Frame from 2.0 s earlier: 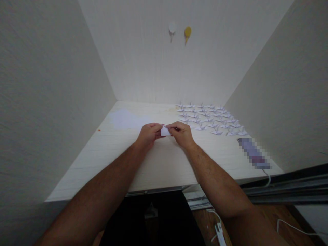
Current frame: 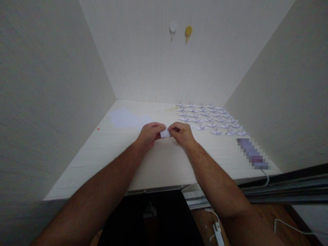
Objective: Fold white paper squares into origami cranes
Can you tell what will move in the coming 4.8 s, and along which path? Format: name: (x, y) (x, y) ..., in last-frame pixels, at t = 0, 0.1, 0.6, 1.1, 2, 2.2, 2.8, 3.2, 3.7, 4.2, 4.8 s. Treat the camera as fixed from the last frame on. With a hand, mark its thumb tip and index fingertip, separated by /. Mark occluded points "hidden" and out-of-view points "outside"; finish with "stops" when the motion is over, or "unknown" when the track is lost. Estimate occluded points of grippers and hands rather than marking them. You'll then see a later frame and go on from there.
left hand: (167, 127)/(164, 128) (167, 128)/(163, 128) (166, 126)/(163, 124) (165, 125)/(161, 123) (168, 129)/(165, 125) (167, 128)/(165, 125) (165, 128)/(164, 124) (166, 126)/(163, 122) (165, 125)/(162, 122) (166, 127)/(162, 121) (168, 128)/(165, 127)
right hand: (171, 131)/(168, 131) (171, 131)/(168, 131) (167, 127)/(170, 128) (169, 127)/(169, 124) (171, 128)/(169, 127) (171, 128)/(169, 128) (170, 130)/(167, 131) (167, 127)/(168, 127) (166, 128)/(168, 129) stops

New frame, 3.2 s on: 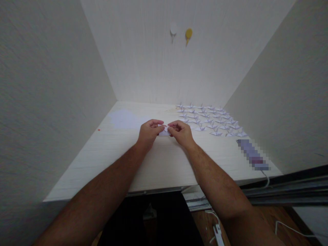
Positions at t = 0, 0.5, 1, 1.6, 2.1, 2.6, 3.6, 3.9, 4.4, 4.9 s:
left hand: (167, 127)/(163, 123) (165, 126)/(163, 123) (167, 128)/(162, 122) (169, 129)/(165, 128) (167, 129)/(164, 128) (167, 129)/(165, 129) (164, 127)/(161, 129) (165, 127)/(162, 129) (167, 130)/(165, 131) (167, 131)/(166, 132)

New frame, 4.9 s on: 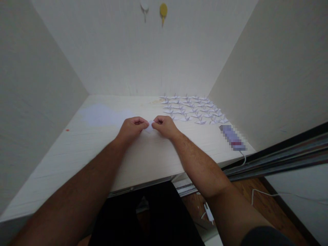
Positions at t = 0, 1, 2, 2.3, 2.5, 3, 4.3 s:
right hand: (152, 125)/(153, 127) (151, 128)/(151, 127) (152, 126)/(153, 126) (151, 124)/(152, 124) (160, 120)/(162, 121) (209, 121)/(214, 119) (148, 119)/(150, 120)

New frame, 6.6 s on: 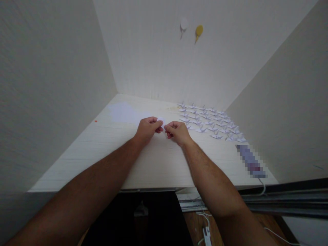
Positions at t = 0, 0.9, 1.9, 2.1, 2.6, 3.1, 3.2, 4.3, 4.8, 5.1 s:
right hand: (164, 126)/(167, 129) (164, 129)/(165, 131) (163, 130)/(168, 137) (163, 131)/(167, 138) (163, 130)/(163, 135) (163, 131)/(163, 137) (164, 130)/(163, 135) (167, 127)/(168, 126) stops

